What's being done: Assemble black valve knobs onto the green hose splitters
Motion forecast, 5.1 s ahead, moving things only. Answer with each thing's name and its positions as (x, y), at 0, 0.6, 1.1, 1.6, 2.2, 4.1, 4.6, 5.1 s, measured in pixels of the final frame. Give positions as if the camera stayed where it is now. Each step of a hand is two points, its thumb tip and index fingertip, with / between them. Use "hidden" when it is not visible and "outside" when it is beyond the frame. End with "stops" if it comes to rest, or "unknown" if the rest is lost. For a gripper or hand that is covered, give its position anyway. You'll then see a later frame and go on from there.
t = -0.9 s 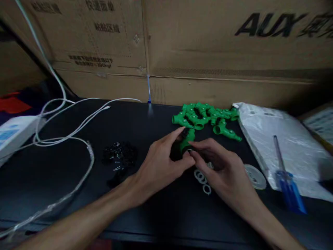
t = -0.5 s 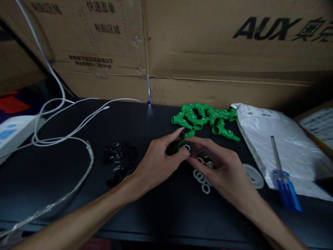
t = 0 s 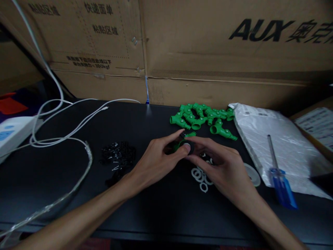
green hose splitter with black knobs: (184, 142) (186, 142) (184, 143) (186, 151) (133, 114) (123, 116) stops
green hose splitter: (179, 120) (179, 120) (179, 120) (179, 120) (179, 120) (175, 131) (167, 177) (165, 183)
left hand: (189, 147)/(185, 129) (187, 145)/(186, 130) (183, 146)/(186, 128) (189, 159)/(182, 129) (141, 124)/(137, 107) (172, 139)/(168, 130) (163, 192)/(156, 187) (147, 220)/(150, 222)
right hand: (186, 157)/(185, 141) (188, 157)/(185, 141) (189, 156)/(182, 143) (195, 172)/(187, 152) (273, 234)/(280, 202) unknown

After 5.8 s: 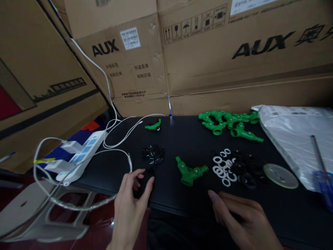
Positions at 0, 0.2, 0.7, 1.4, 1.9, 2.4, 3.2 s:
black valve knob: (147, 175) (145, 173) (146, 169) (192, 156) (203, 154) (193, 150) (182, 161)
left hand: (152, 179)/(145, 170) (152, 175)/(148, 167) (152, 171)/(148, 165) (196, 150)/(190, 163) (197, 156)/(200, 147) (190, 149)/(194, 146) (185, 155)/(188, 158)
right hand: (210, 197)/(223, 227) (211, 195)/(224, 227) (212, 195)/(224, 228) (195, 163)/(193, 157) (204, 155)/(200, 153) (193, 150)/(191, 151) (184, 167)/(187, 170)

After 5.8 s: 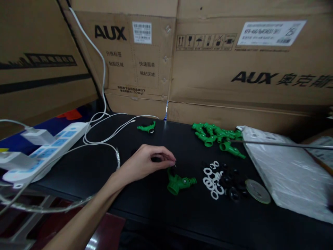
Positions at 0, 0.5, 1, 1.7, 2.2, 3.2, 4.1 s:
blue-handled screwdriver: hidden (221, 106) (203, 111) (206, 117) (203, 119) (186, 124) (180, 124)
left hand: (174, 165)/(175, 163) (172, 167)/(176, 161) (172, 170)/(179, 164) (174, 172)/(178, 171) (174, 172)/(177, 171) (175, 177)/(176, 172) (172, 174)/(173, 173)

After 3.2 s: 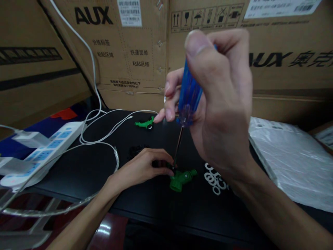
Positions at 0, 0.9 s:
blue-handled screwdriver: (185, 118) (197, 113)

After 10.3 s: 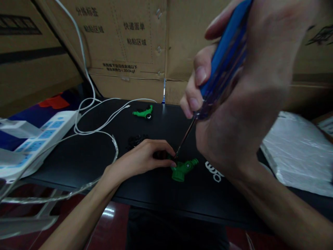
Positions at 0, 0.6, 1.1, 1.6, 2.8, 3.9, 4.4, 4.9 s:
black valve knob: (172, 158) (170, 159) (169, 159) (162, 152) (191, 146) (194, 155) (197, 152) (196, 155)
blue-handled screwdriver: (204, 108) (179, 86) hidden hidden (225, 213) (220, 204) (219, 201) (222, 207)
left hand: (176, 166)/(177, 159) (178, 170)/(176, 160) (177, 172)/(176, 160) (169, 165)/(173, 145) (188, 151)/(189, 143) (191, 161)/(197, 153) (194, 153)/(200, 151) (194, 161)/(200, 152)

